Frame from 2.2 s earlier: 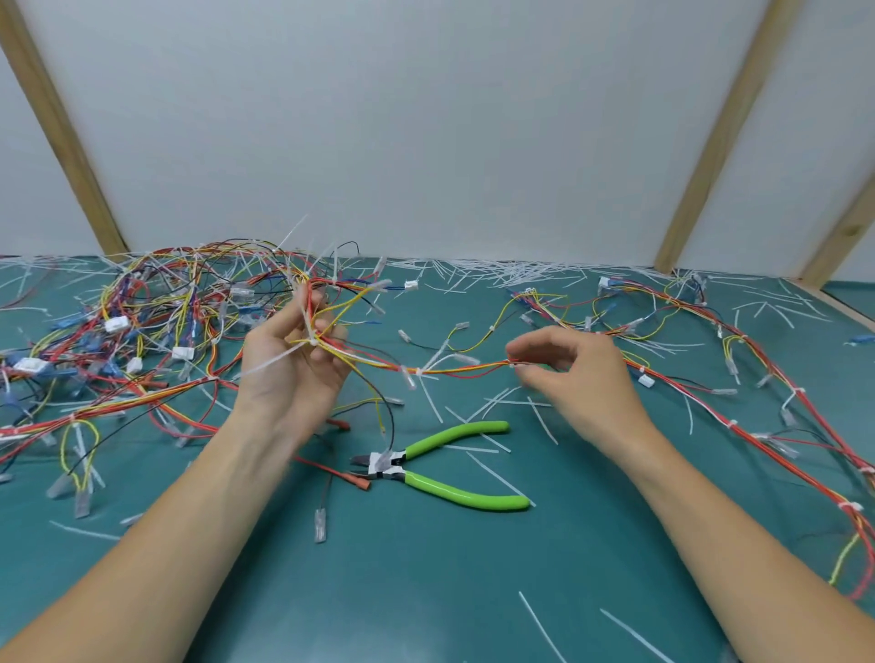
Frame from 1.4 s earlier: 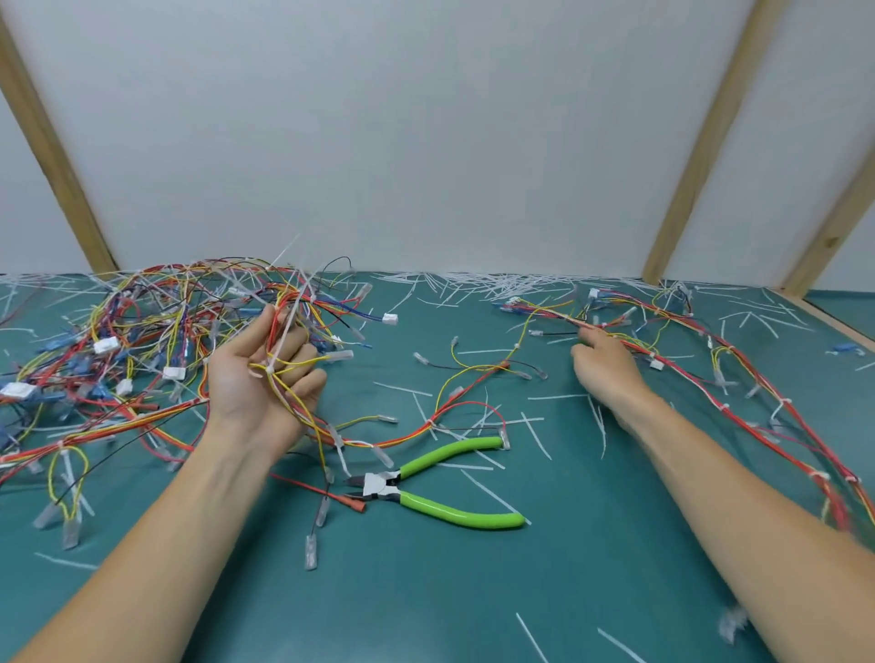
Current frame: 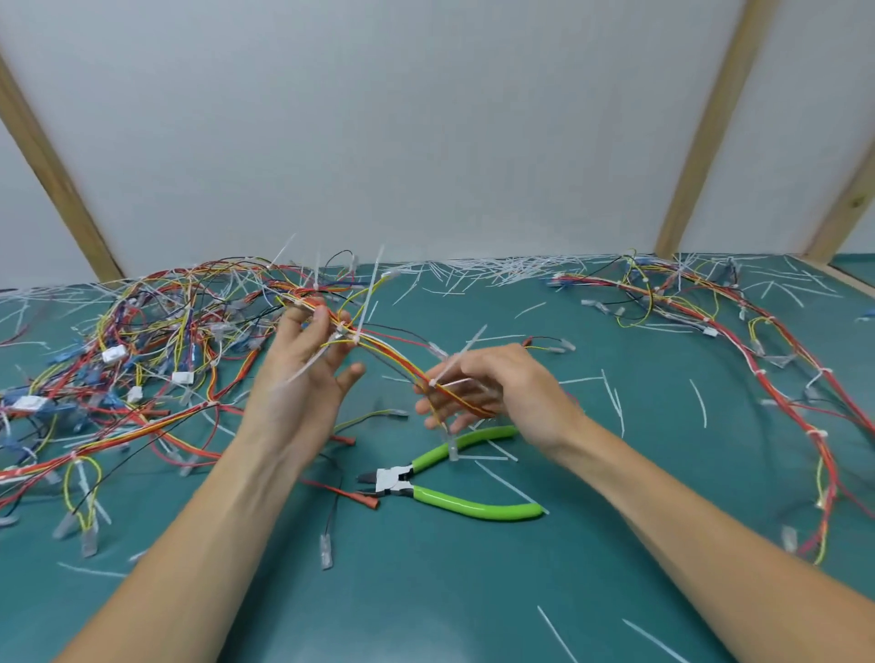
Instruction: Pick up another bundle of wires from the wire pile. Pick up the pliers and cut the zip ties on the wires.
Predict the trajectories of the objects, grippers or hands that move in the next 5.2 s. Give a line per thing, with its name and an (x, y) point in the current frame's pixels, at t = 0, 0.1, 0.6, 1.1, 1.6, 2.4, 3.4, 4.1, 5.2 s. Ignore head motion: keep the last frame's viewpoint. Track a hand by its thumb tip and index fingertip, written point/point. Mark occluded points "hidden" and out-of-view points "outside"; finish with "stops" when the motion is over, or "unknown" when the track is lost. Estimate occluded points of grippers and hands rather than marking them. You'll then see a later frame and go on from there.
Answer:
green-handled cutting pliers: (435, 478) (435, 478) (435, 478) (435, 478) (452, 437) (481, 333) (560, 315) (548, 315) (463, 382)
multicolored wire bundle with long zip-tie tails: (376, 349) (379, 350) (387, 353) (399, 356) (403, 358) (454, 369) (540, 313) (507, 326) (435, 394)
left hand: (328, 304)/(322, 314) (326, 305)/(318, 311) (338, 310)/(341, 288) (358, 326)/(331, 329) (368, 330)/(373, 346) (468, 399)/(468, 394) (372, 371)/(401, 360) (339, 320)/(343, 321) (398, 345)/(398, 357)
right hand: (453, 373)/(423, 397) (470, 382)/(435, 397) (539, 319)/(537, 315) (415, 433)/(414, 417) (434, 441)/(425, 427) (433, 346)/(466, 339) (533, 327)/(536, 304) (518, 327)/(532, 317) (442, 391)/(448, 375)

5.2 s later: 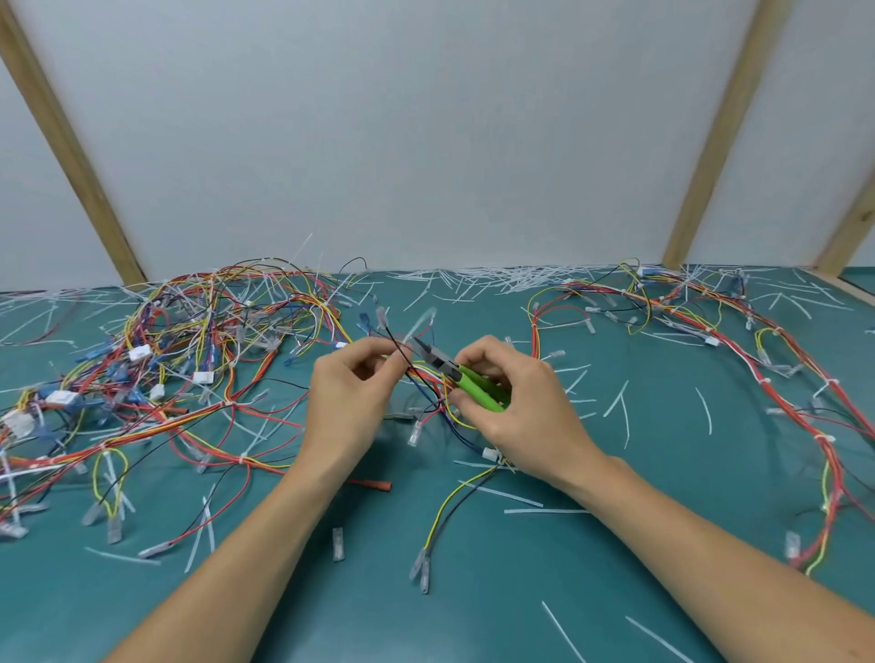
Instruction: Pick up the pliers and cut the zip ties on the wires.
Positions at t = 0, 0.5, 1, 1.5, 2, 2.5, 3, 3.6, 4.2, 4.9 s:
green-handled cutting pliers: (472, 384) (532, 326) (469, 368) (481, 363) (492, 359) (499, 371) (552, 350) (525, 288) (481, 365) (480, 365)
multicolored wire bundle with long zip-tie tails: (444, 396) (456, 410) (450, 393) (461, 390) (473, 395) (461, 401) (479, 375) (470, 375) (453, 375) (454, 374)
left hand: (410, 348)/(410, 359) (404, 343)/(378, 390) (419, 351)/(433, 379) (436, 350)/(446, 365) (446, 356)/(451, 372) (431, 347)/(436, 369) (413, 352)/(419, 356) (401, 343)/(414, 354) (391, 333)/(402, 342) (397, 337)/(408, 351)
right hand: (451, 393)/(458, 377) (502, 313)/(519, 320) (440, 386)/(460, 358) (449, 372)/(468, 357) (456, 370)/(462, 355) (465, 355)/(469, 356) (522, 300)/(528, 321) (530, 284)/(505, 274) (460, 367)/(470, 354) (463, 372)/(471, 352)

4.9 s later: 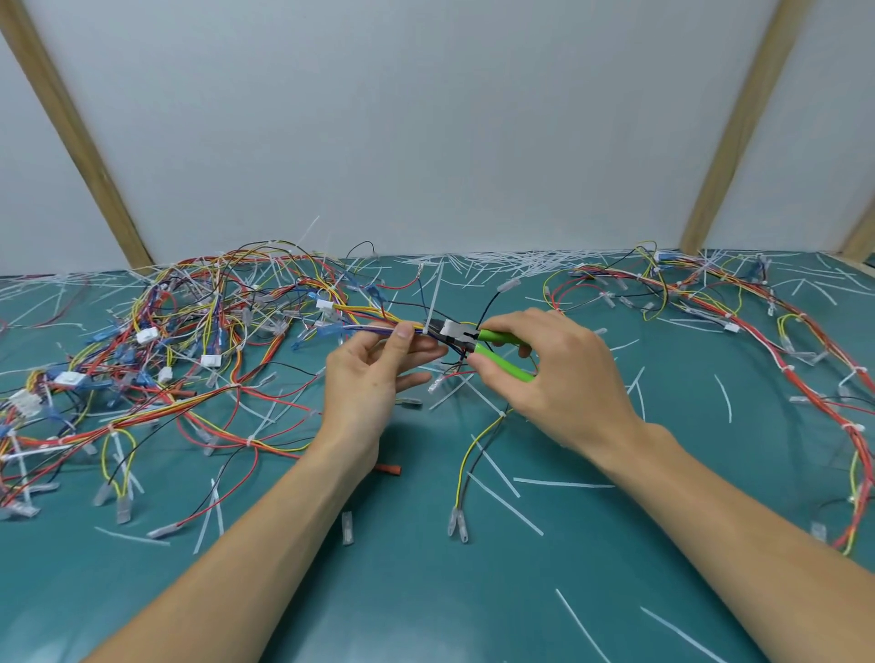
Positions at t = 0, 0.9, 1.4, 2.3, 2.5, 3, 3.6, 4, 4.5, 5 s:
green-handled cutting pliers: (492, 349) (491, 351) (492, 351) (487, 370) (486, 367) (475, 361) stops
multicolored wire bundle with long zip-tie tails: (465, 358) (464, 359) (467, 362) (462, 374) stops
left hand: (406, 319)/(417, 334) (413, 325)/(431, 340) (413, 323)/(429, 346) (425, 332)/(427, 350) stops
right hand: (474, 355)/(482, 335) (471, 359)/(480, 337) (473, 352)/(478, 345) (469, 349)/(475, 381) (470, 342)/(487, 385) (468, 353)/(478, 384) (469, 347)/(486, 384) stops

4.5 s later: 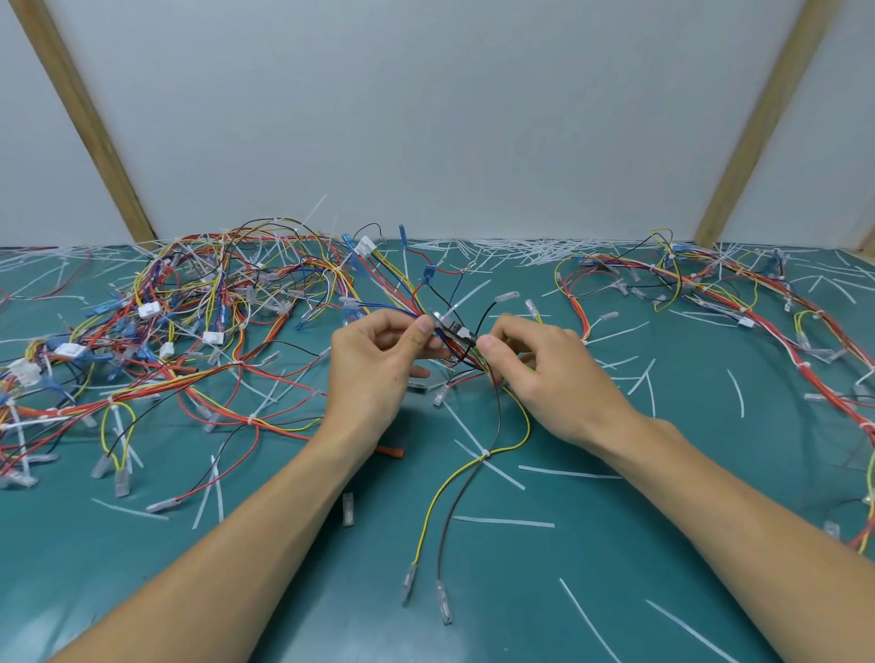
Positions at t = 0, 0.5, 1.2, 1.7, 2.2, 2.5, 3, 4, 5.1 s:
green-handled cutting pliers: (481, 347) (482, 348) (481, 346) (484, 352) (499, 360) (483, 352) (500, 323) (532, 307) (502, 329)
multicolored wire bundle with long zip-tie tails: (470, 361) (472, 362) (473, 360) (474, 362) (471, 362) (470, 363) (465, 355) (453, 351) (457, 349)
left hand: (430, 315)/(431, 332) (430, 316)/(431, 335) (430, 315)/(432, 332) (429, 315)/(432, 334) (427, 314)/(433, 331) (426, 316)/(432, 333) (411, 303)/(417, 326) (380, 298)/(388, 320) (416, 309)/(405, 289)
right hand: (482, 335)/(493, 367) (483, 334)/(497, 368) (481, 333)/(495, 368) (480, 336)/(496, 372) (482, 347)/(491, 371) (476, 343)/(496, 375) (487, 310)/(503, 337) (507, 322)/(517, 309) (484, 350)/(490, 334)

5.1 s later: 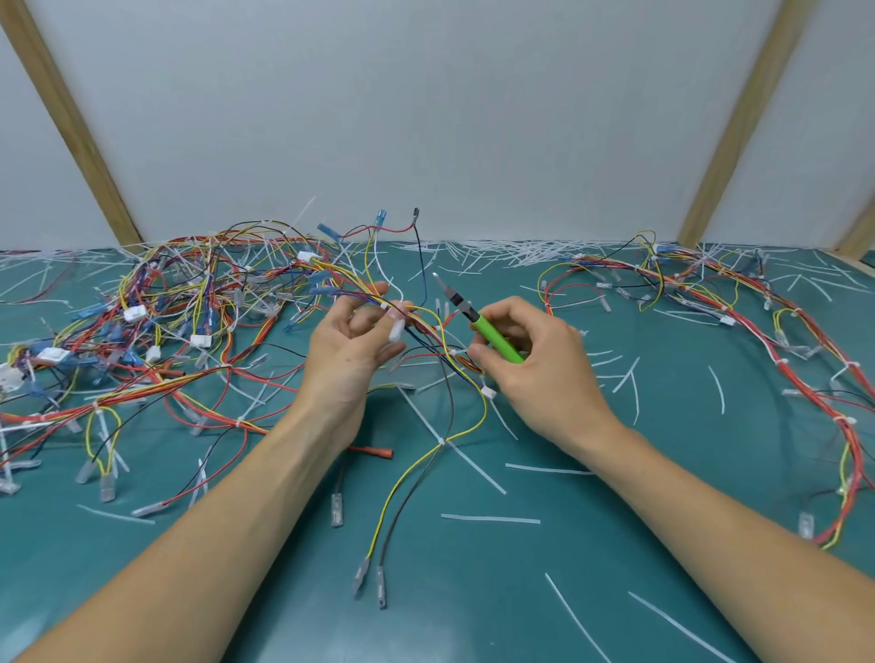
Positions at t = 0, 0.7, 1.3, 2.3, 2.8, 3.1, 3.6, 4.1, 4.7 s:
green-handled cutting pliers: (488, 329) (499, 324) (497, 326) (496, 320) (506, 314) (504, 314) (539, 291) (495, 343) (503, 371)
multicolored wire bundle with long zip-tie tails: (444, 350) (461, 351) (465, 358) (456, 347) (464, 353) (464, 353) (456, 351) (446, 345) (441, 342)
left hand: (403, 310)/(392, 290) (421, 316)/(421, 306) (462, 354)/(462, 342) (437, 327)/(446, 339) (453, 343)/(459, 356) (449, 339)/(451, 348) (436, 335)/(438, 349) (426, 328)/(428, 339) (424, 327)/(425, 339)
right hand: (471, 350)/(476, 334) (478, 334)/(488, 321) (476, 337)/(484, 324) (470, 334)/(477, 318) (479, 328)/(487, 314) (479, 329)/(487, 314) (510, 286)/(525, 273) (468, 346)/(479, 356) (485, 333)/(477, 379)

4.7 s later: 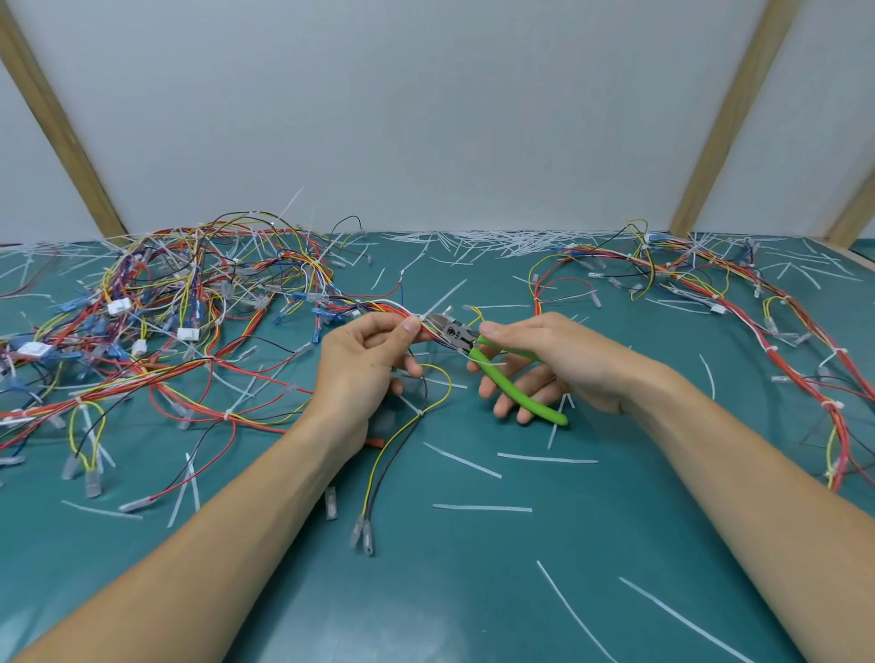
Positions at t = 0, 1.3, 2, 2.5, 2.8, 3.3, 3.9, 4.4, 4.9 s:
green-handled cutting pliers: (495, 361) (488, 321) (494, 315) (486, 314) (484, 318) (487, 327) (483, 323) (486, 323) (482, 333)
multicolored wire bundle with long zip-tie tails: (432, 332) (435, 325) (434, 326) (432, 325) (435, 331) (428, 332) (419, 324) stops
left hand: (414, 317)/(416, 329) (427, 310)/(430, 314) (424, 312)/(428, 319) (421, 313)/(431, 320) (425, 318)/(431, 327) (417, 315)/(416, 324) (401, 307)/(404, 310) (402, 307)/(406, 304) (405, 311)/(405, 314)
right hand: (476, 323)/(469, 370) (476, 291)/(445, 307) (467, 322)/(456, 307) (456, 333)/(446, 309) (458, 335)/(452, 317) (481, 292)/(466, 314) (481, 306)/(463, 321) (468, 326)/(463, 305) (466, 335)/(461, 315)

